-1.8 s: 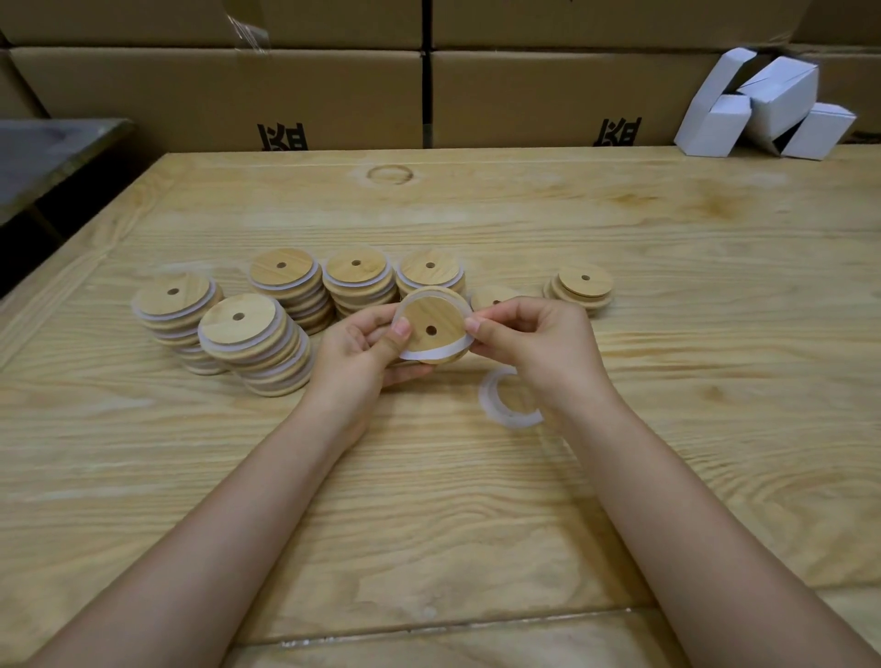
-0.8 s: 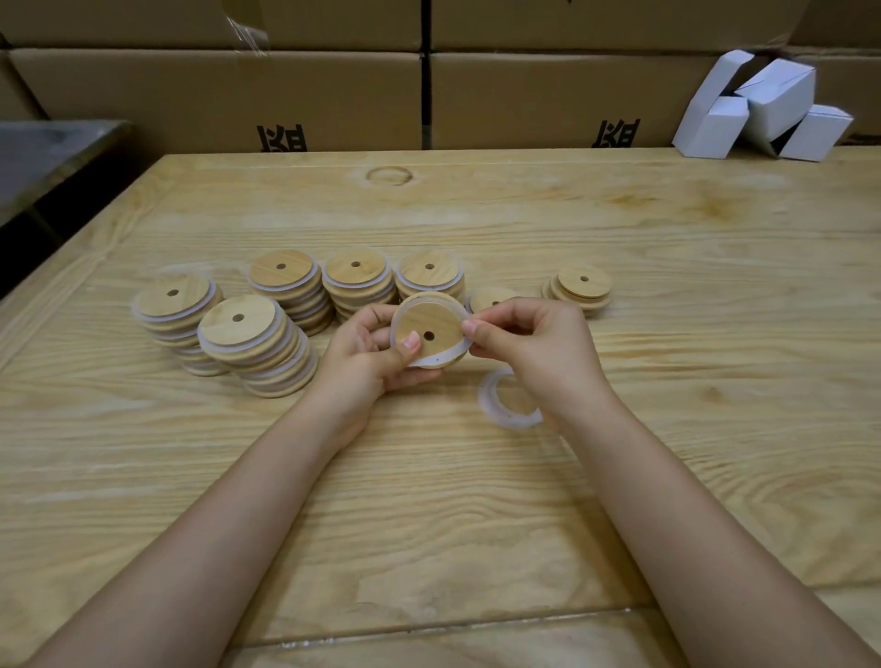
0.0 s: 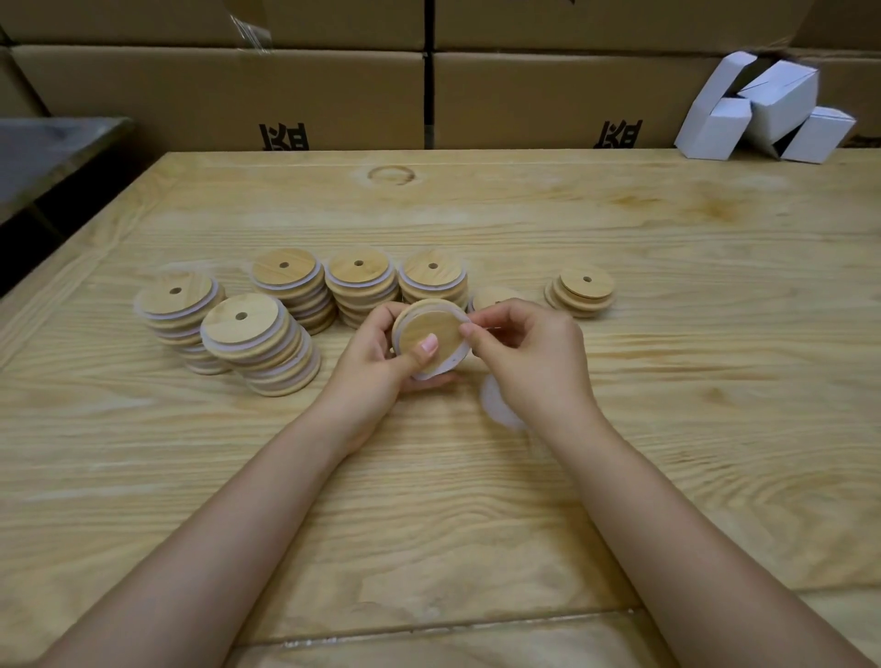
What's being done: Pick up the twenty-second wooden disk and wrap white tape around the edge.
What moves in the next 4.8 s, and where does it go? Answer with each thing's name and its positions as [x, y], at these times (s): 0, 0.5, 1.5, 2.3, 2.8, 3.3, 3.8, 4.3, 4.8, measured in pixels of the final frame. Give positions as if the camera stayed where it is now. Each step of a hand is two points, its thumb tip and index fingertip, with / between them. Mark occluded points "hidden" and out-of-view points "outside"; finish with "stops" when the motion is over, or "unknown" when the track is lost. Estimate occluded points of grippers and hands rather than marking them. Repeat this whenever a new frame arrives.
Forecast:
wooden disk with center hole: [431, 337] [429, 337] [421, 335] [426, 333] [427, 336] [420, 331] [420, 336] [412, 345] [410, 349]
translucent white ring: [432, 340] [431, 337] [422, 335] [428, 335] [429, 337] [422, 332] [422, 338] [414, 347] [410, 351]
left hand: [439, 338]/[433, 322] [435, 335]/[434, 319] [418, 323]/[429, 312] [428, 333]/[439, 313] [429, 332]/[445, 315] [418, 327]/[432, 310] [420, 325]/[433, 299] [414, 327]/[444, 325] [417, 335]/[449, 334]
right hand: [462, 324]/[463, 326] [462, 328]/[462, 329] [458, 332]/[458, 336] [464, 324]/[464, 329] [457, 325]/[465, 337] [452, 335]/[455, 342] [448, 332]/[461, 335] [469, 332]/[454, 330] [463, 330]/[454, 331]

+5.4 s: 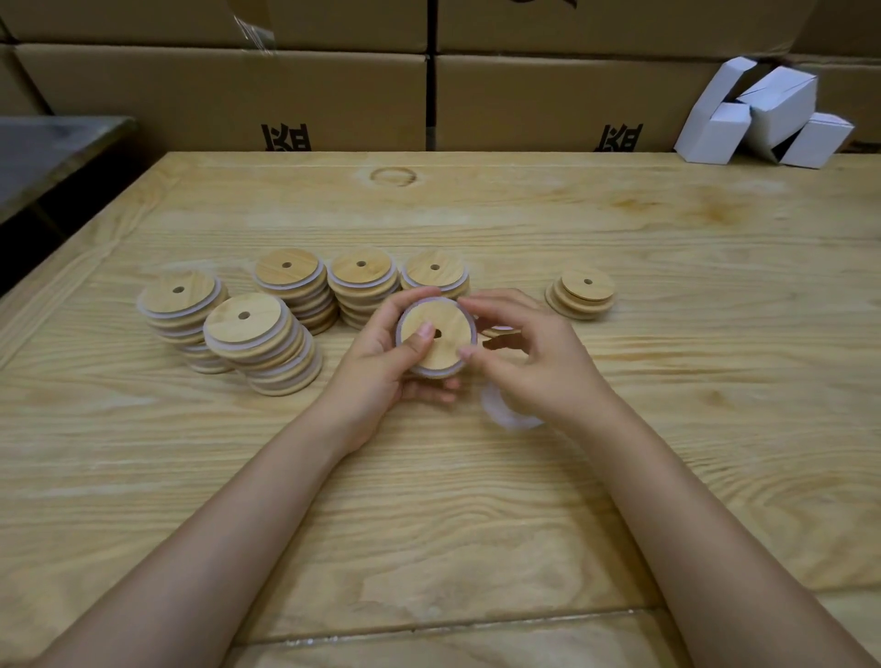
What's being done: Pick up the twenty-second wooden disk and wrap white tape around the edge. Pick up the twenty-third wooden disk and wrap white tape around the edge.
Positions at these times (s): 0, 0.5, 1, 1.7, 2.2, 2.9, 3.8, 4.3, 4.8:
wooden disk with center hole: [436, 336] [511, 299] [500, 307] [501, 292] stops
wooden disk with center hole: [588, 285] [588, 285] [588, 285] [588, 285] [587, 293] [443, 338] [442, 348] [444, 348] [451, 360]
translucent white ring: [436, 337] [510, 303] [500, 311] [500, 298] [501, 299] [501, 299] [501, 299] [501, 299] hidden
translucent white ring: [512, 401] [512, 401] [512, 401] [512, 401] [512, 401] hidden [525, 402] [508, 384] [454, 361]
left hand: [437, 330]/[444, 294] [439, 332]/[440, 302] [444, 352]/[461, 347] [438, 363]/[460, 353] [438, 366]/[460, 354] [423, 305]/[464, 333] [430, 328]/[453, 336] [433, 328]/[452, 317] [436, 325]/[460, 329]
right hand: [452, 352]/[451, 298] [486, 316]/[513, 272] [482, 324]/[495, 291] [502, 318]/[517, 313] [587, 321]/[596, 288] [479, 346]/[462, 331] [518, 366]/[510, 366] [515, 351]/[503, 351] [466, 337]/[471, 330]

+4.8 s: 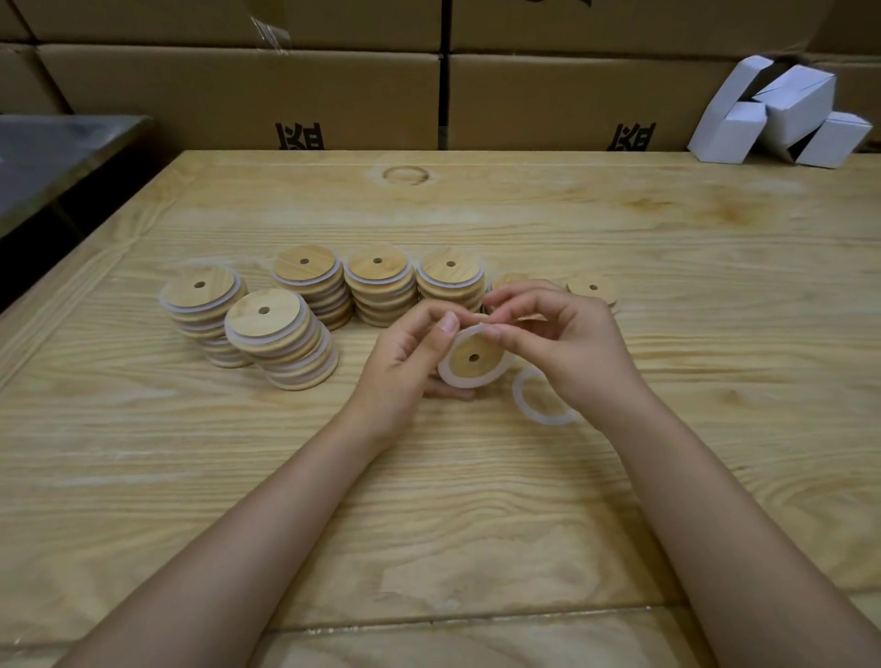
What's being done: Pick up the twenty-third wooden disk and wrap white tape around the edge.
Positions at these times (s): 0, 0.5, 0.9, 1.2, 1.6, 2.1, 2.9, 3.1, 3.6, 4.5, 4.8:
wooden disk with center hole: [474, 354] [473, 351] [468, 349] [473, 343] [469, 340] [462, 331] [454, 316] [452, 313] [470, 336] [458, 326] [461, 346]
translucent white ring: [474, 357] [474, 351] [469, 351] [475, 346] [470, 341] [463, 334] [456, 317] [453, 313] [469, 335] [459, 325] [460, 347]
left hand: [454, 321]/[477, 326] [456, 329]/[448, 331] [448, 326]/[441, 331] [451, 330]/[437, 337] [442, 331]/[430, 335] [432, 323]/[421, 333] [420, 312]/[407, 326] [419, 310]/[406, 323] [464, 339]/[459, 313] [444, 318]/[448, 291] [459, 329]/[469, 304]
right hand: [483, 334]/[489, 327] [481, 323]/[485, 316] [484, 330]/[487, 326] [492, 325]/[496, 325] [491, 322]/[500, 330] [492, 325]/[498, 327] [488, 320]/[496, 323] [487, 319]/[494, 317] [488, 310]/[493, 309] [491, 315]/[493, 318] [485, 319]/[484, 321]

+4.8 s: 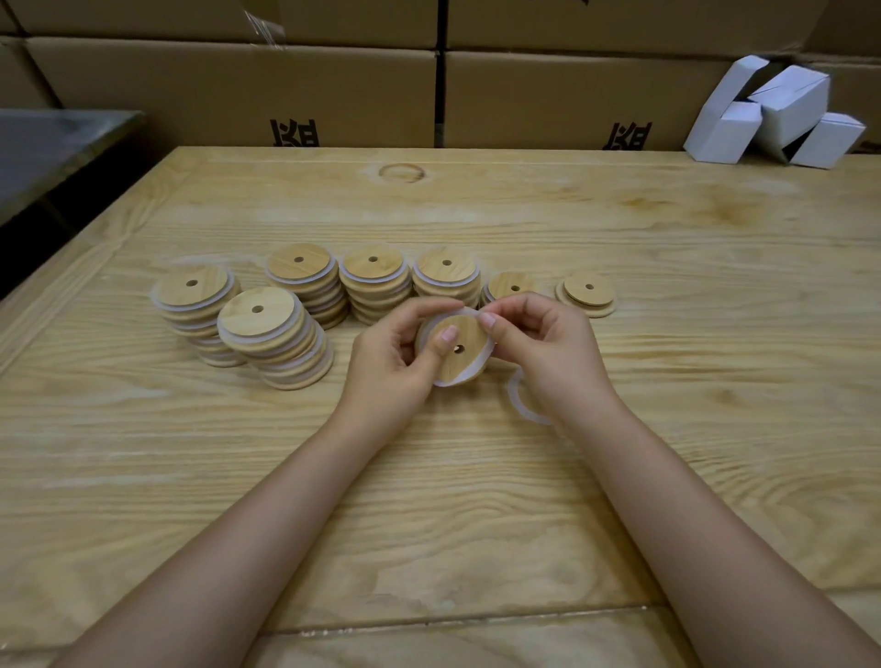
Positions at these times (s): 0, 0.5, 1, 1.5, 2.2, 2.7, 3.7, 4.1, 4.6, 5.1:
wooden disk with center hole: [457, 346] [445, 340] [446, 335] [445, 345] [442, 342] [441, 337] [452, 336] [447, 330] [445, 336] [431, 348]
translucent white ring: [456, 347] [446, 340] [447, 335] [446, 349] [444, 344] [444, 341] [452, 337] [449, 333] [447, 339] [431, 352]
left hand: [455, 329]/[465, 304] [439, 322]/[453, 303] [437, 316]/[441, 287] [444, 318]/[442, 305] [439, 317]/[445, 302] [427, 309]/[437, 300] [437, 320]/[433, 305] [432, 318]/[428, 300] [431, 315]/[439, 302] [435, 318]/[464, 330]
right hand: [481, 319]/[480, 320] [477, 324]/[481, 329] [473, 326]/[477, 323] [467, 330]/[473, 333] [463, 333]/[469, 330] [468, 333]/[472, 335] [476, 320]/[481, 324] [471, 318]/[476, 322] [487, 320]/[472, 317] [484, 328]/[468, 323]

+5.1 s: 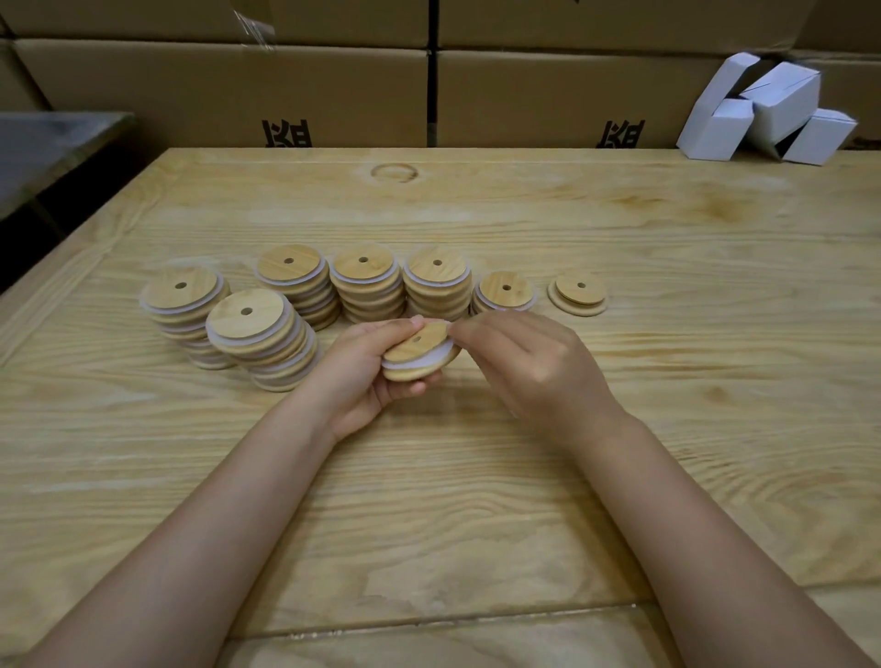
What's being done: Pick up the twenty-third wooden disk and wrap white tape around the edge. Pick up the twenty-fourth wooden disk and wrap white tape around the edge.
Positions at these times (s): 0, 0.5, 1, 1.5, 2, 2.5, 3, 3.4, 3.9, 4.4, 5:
wooden disk with center hole: [420, 348] [415, 349] [431, 342] [480, 296] [513, 288] [510, 281] [503, 278] stops
wooden disk with center hole: [578, 291] [578, 291] [578, 291] [578, 291] [578, 291] [578, 291] [578, 291] [577, 290] [581, 308] [550, 285] [436, 334]
translucent white ring: [420, 353] [415, 353] [431, 344] [478, 299] [513, 292] [508, 285] stops
left hand: [425, 318]/[454, 330] [425, 319]/[446, 335] [422, 312]/[447, 305] [427, 314]/[454, 301] [431, 314]/[470, 323] [430, 318]/[474, 332] [434, 323]/[475, 332] [440, 327]/[473, 337] [447, 337]/[476, 340] [445, 323]/[468, 332] [447, 336]/[459, 318]
right hand: [474, 328]/[458, 323] [450, 333]/[446, 344] [460, 327]/[468, 302] [454, 330]/[493, 261] [492, 309]/[526, 294] [514, 301]/[525, 265] [543, 293]/[570, 264] [567, 304]/[584, 310] [560, 313]/[588, 300] [525, 283]/[564, 262] [474, 324]/[481, 319]

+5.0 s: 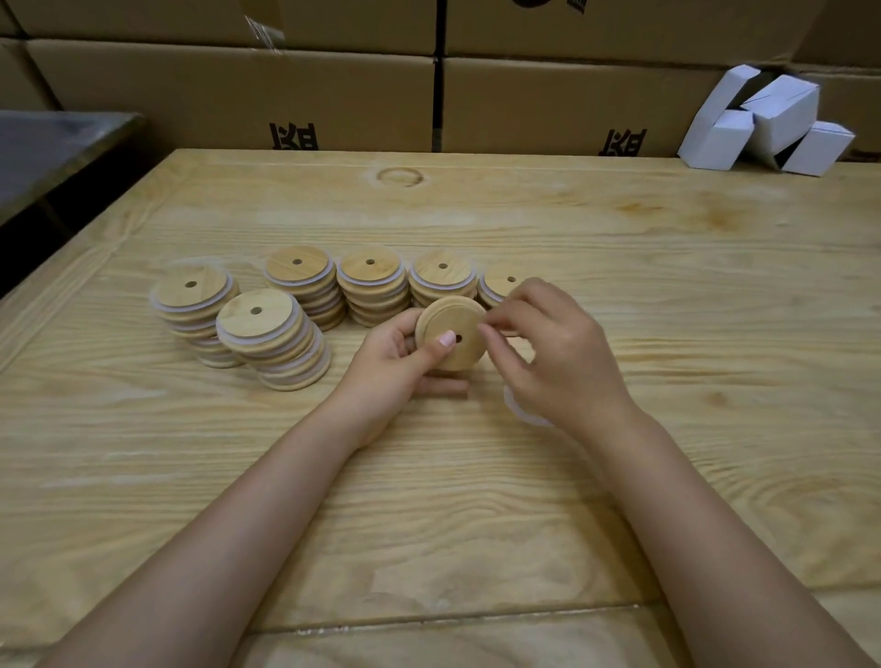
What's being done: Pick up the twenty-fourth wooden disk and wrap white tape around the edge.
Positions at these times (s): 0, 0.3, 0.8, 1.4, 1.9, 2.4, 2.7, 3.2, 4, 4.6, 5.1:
wooden disk with center hole: [452, 333] [454, 340] [457, 342] [465, 347] [457, 347] [452, 342] [453, 342] [458, 340] [445, 329] [462, 358] [449, 340]
translucent white ring: [535, 398] [537, 395] [497, 397] [464, 347] [460, 349] [458, 344] [457, 346] [462, 344] [448, 336] [462, 361] [450, 345]
left hand: [453, 338]/[465, 321] [452, 343]/[461, 318] [450, 339]/[446, 325] [449, 319]/[449, 328] [437, 324]/[433, 334] [429, 323]/[428, 328] [424, 324]/[423, 330] [445, 325]/[446, 309] [422, 321]/[434, 314] [458, 334]/[464, 330] [440, 328]/[445, 315]
right hand: [481, 326]/[487, 321] [521, 365]/[506, 357] [497, 359]/[497, 356] [484, 327]/[488, 327] [485, 324]/[487, 329] [486, 326]/[489, 331] [483, 331]/[488, 334] [483, 328]/[484, 321] [473, 329]/[482, 328] [468, 328]/[467, 326] [470, 327]/[479, 328]

